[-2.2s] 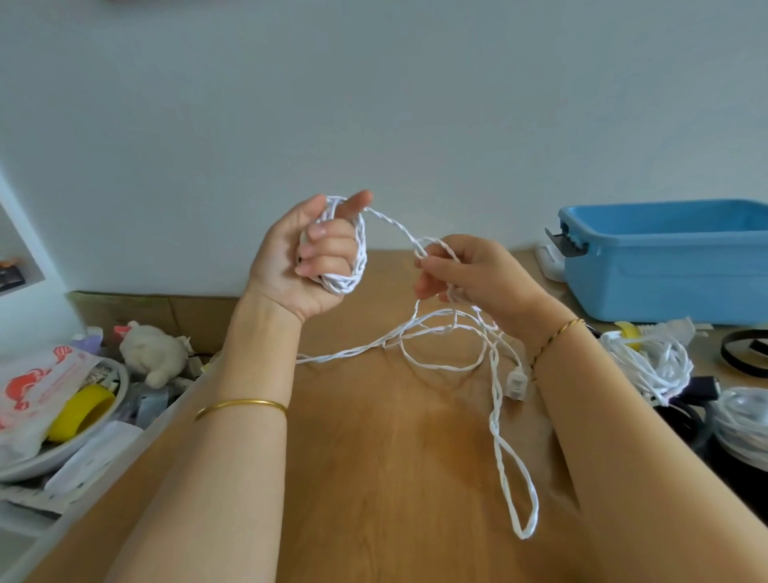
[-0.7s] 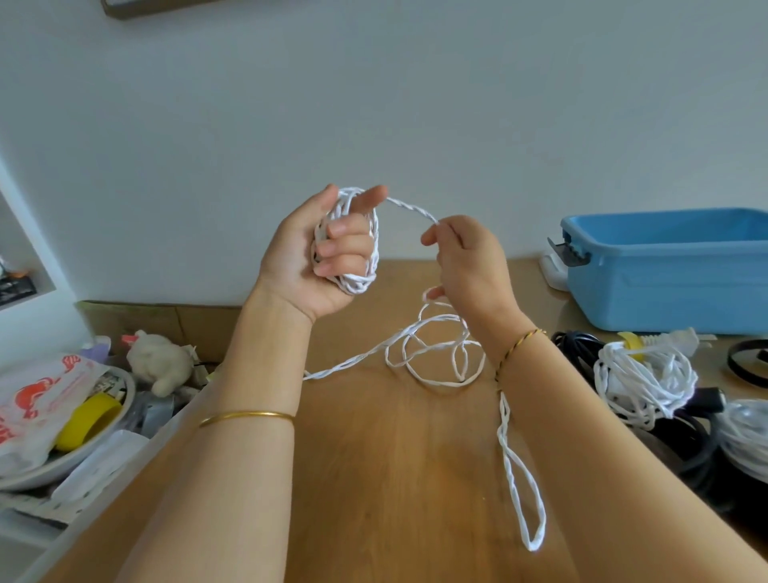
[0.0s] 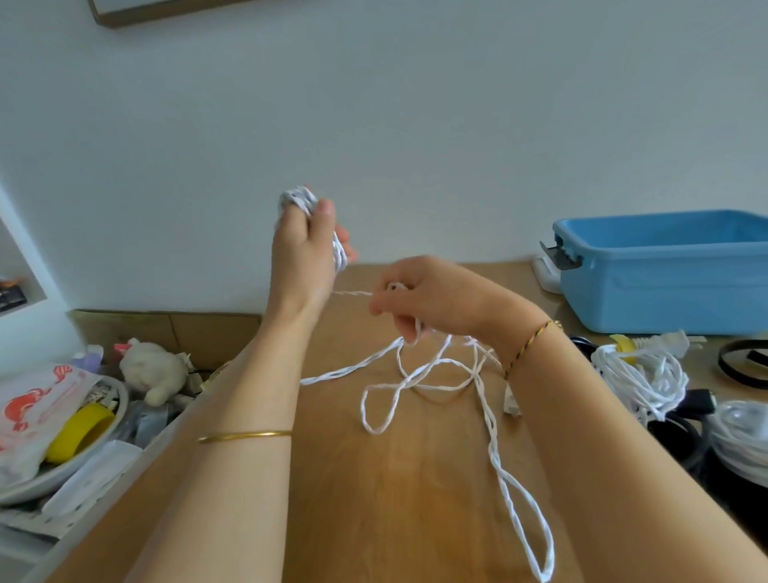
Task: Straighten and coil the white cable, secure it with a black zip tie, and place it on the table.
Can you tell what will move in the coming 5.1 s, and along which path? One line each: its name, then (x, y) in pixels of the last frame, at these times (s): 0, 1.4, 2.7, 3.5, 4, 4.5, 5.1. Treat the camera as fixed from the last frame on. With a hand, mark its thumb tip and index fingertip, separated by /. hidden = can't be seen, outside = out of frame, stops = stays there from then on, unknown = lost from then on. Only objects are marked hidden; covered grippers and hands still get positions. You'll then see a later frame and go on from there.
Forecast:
white twisted power cable: (336, 246) (356, 239) (353, 238) (374, 318) (367, 266) (317, 260) (387, 267)
left hand: (319, 201)/(329, 207) (358, 246)/(346, 259) (369, 245)/(364, 259) (410, 313)/(407, 346) (362, 215)/(401, 223) (281, 196)/(315, 225) (429, 287)/(403, 288)
right hand: (375, 301)/(374, 315) (380, 255)/(375, 271) (382, 294)/(381, 297) (450, 271)/(466, 251) (388, 286)/(366, 268) (380, 354)/(367, 360) (427, 259)/(441, 246)

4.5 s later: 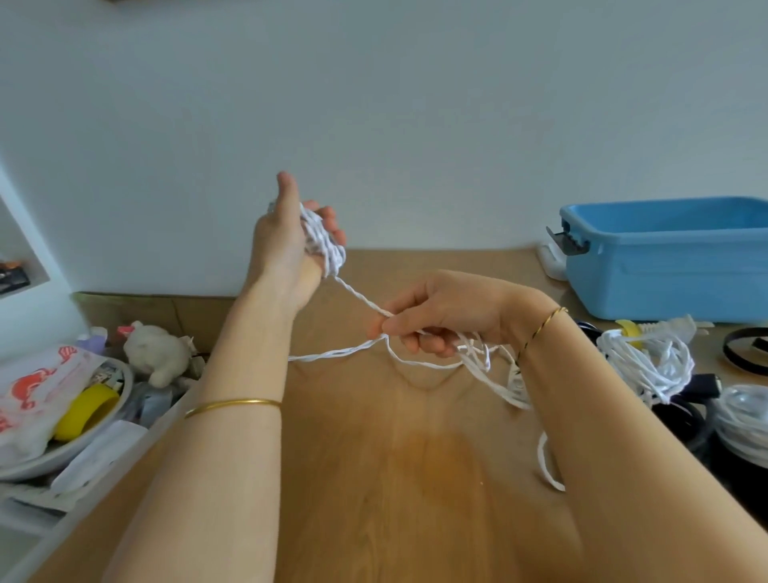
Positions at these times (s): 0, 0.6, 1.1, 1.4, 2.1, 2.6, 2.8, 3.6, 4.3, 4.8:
white twisted power cable: (322, 240) (392, 249) (292, 226) (287, 209) (335, 232) (392, 271) (368, 267) (365, 217) (343, 277) (344, 275)
left hand: (285, 175)/(319, 205) (435, 269)/(408, 270) (301, 242)/(309, 252) (308, 226)/(317, 234) (338, 254)/(341, 263) (405, 247)/(440, 261) (376, 194)/(413, 195) (382, 230)/(383, 227) (371, 242)/(371, 281) (368, 236)/(381, 269)
right hand: (384, 335)/(371, 341) (433, 241)/(448, 228) (415, 275)/(426, 276) (455, 295)/(450, 303) (406, 256)/(404, 248) (446, 234)/(452, 238) (410, 254)/(408, 269) (413, 263)/(421, 271) (476, 254)/(455, 250) (444, 266)/(423, 271)

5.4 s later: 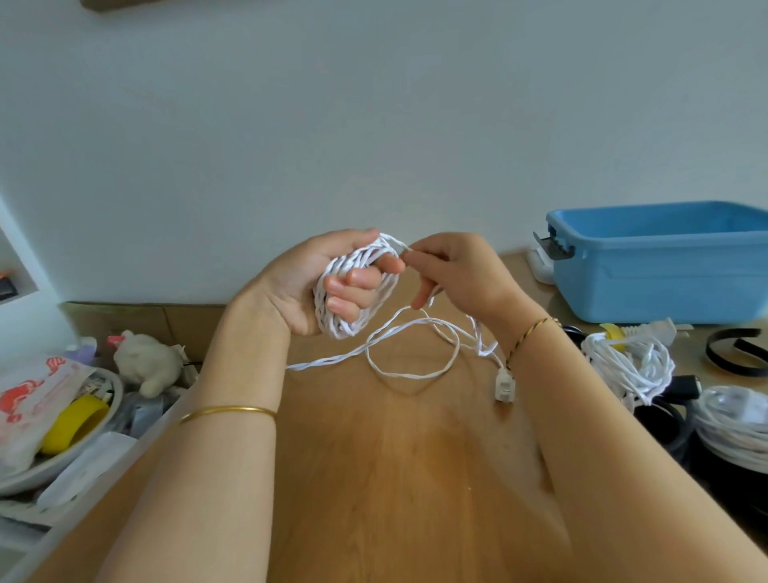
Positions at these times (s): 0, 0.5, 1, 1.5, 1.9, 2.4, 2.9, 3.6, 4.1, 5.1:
white twisted power cable: (348, 264) (307, 236) (284, 256) (374, 285) (380, 284) (348, 243) (358, 249) (377, 277) (334, 240) (341, 245)
left hand: (382, 233)/(400, 271) (269, 192)/(318, 179) (248, 217)/(271, 228) (387, 228)/(399, 264) (417, 255)/(445, 289) (325, 194)/(377, 200) (352, 206)/(362, 209) (407, 233)/(442, 260) (306, 189)/(337, 198) (368, 207)/(420, 232)
right hand: (404, 255)/(399, 274) (368, 281)/(355, 296) (378, 300)/(393, 322) (430, 193)/(440, 221) (440, 220)/(438, 252) (386, 268)/(372, 282) (377, 309)/(380, 324) (432, 221)/(427, 238) (370, 317)/(366, 332) (418, 254)/(402, 249)

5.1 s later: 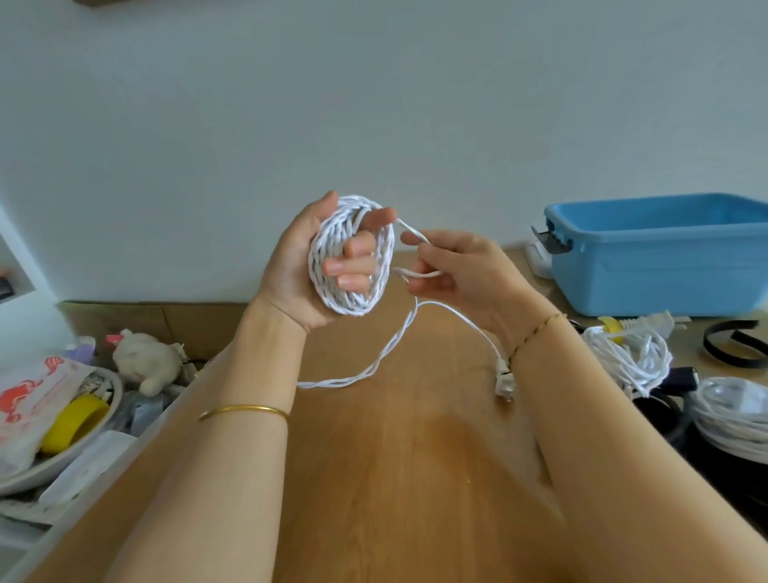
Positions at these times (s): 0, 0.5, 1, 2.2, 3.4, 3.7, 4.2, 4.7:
white twisted power cable: (338, 240) (317, 241) (362, 243) (339, 272) (336, 258) (323, 245) (262, 264) (289, 255)
left hand: (365, 201)/(418, 226) (277, 197)/(323, 194) (353, 206)/(363, 226) (369, 243)/(397, 289) (366, 227)/(380, 253) (312, 186)/(347, 188) (229, 224)/(252, 230) (259, 208)/(281, 215)
right hand: (415, 249)/(399, 244) (384, 275)/(367, 290) (389, 301)/(398, 312) (429, 248)/(404, 235) (403, 252)/(389, 253) (400, 284)/(367, 278) (422, 267)/(402, 272) (365, 314)/(397, 303)

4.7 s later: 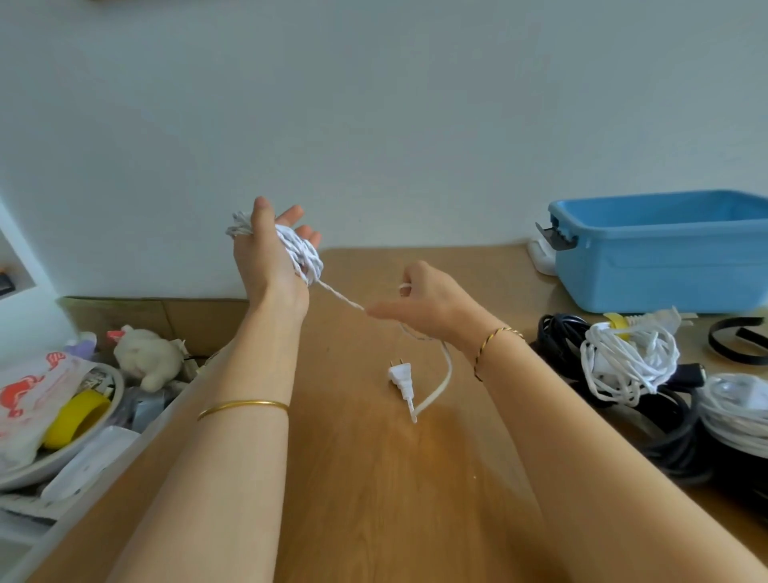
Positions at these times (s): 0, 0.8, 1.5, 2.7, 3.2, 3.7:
white twisted power cable: (294, 250) (365, 287) (351, 260) (375, 288) (376, 265) (376, 269)
left hand: (264, 203)/(285, 211) (388, 227)/(397, 266) (372, 217)/(414, 241) (387, 224)/(404, 281) (411, 226)/(411, 247) (399, 231)/(401, 246)
right hand: (370, 310)/(402, 299) (410, 209)/(411, 235) (407, 237)/(397, 262) (409, 251)/(411, 256) (418, 199)/(418, 220) (405, 231)/(405, 227)

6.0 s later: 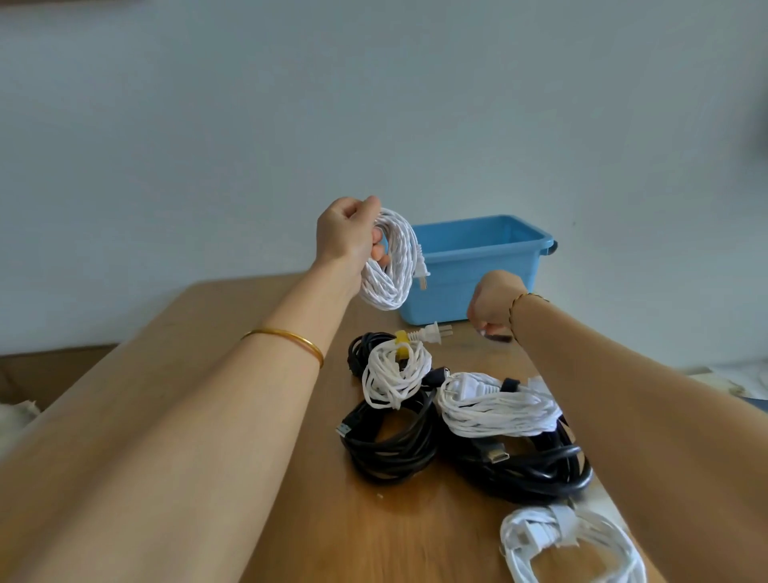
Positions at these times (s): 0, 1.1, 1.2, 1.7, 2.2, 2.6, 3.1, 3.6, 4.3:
white twisted power cable: (394, 258) (225, 321) (231, 320) (236, 327) (221, 324) (215, 326) (216, 323) (227, 329) (239, 325)
black cable tie strap: (498, 337) (236, 285) (243, 284) (240, 290) (212, 272) (211, 314) (208, 299) (215, 299) (228, 281)
left hand: (374, 208)/(365, 219) (208, 251)/(231, 281) (216, 256)/(229, 277) (224, 261)/(218, 279) (197, 265)/(188, 285) (191, 259)/(186, 280) (200, 255)/(192, 277) (227, 258)/(224, 272) (220, 266)/(224, 278)
right hand: (483, 317)/(477, 315) (227, 298)/(218, 307) (227, 295)/(229, 302) (224, 300)/(222, 309) (232, 268)/(217, 274) (219, 310)/(207, 321) (217, 285)/(225, 282) (230, 279)/(243, 283) (232, 279)/(239, 277)

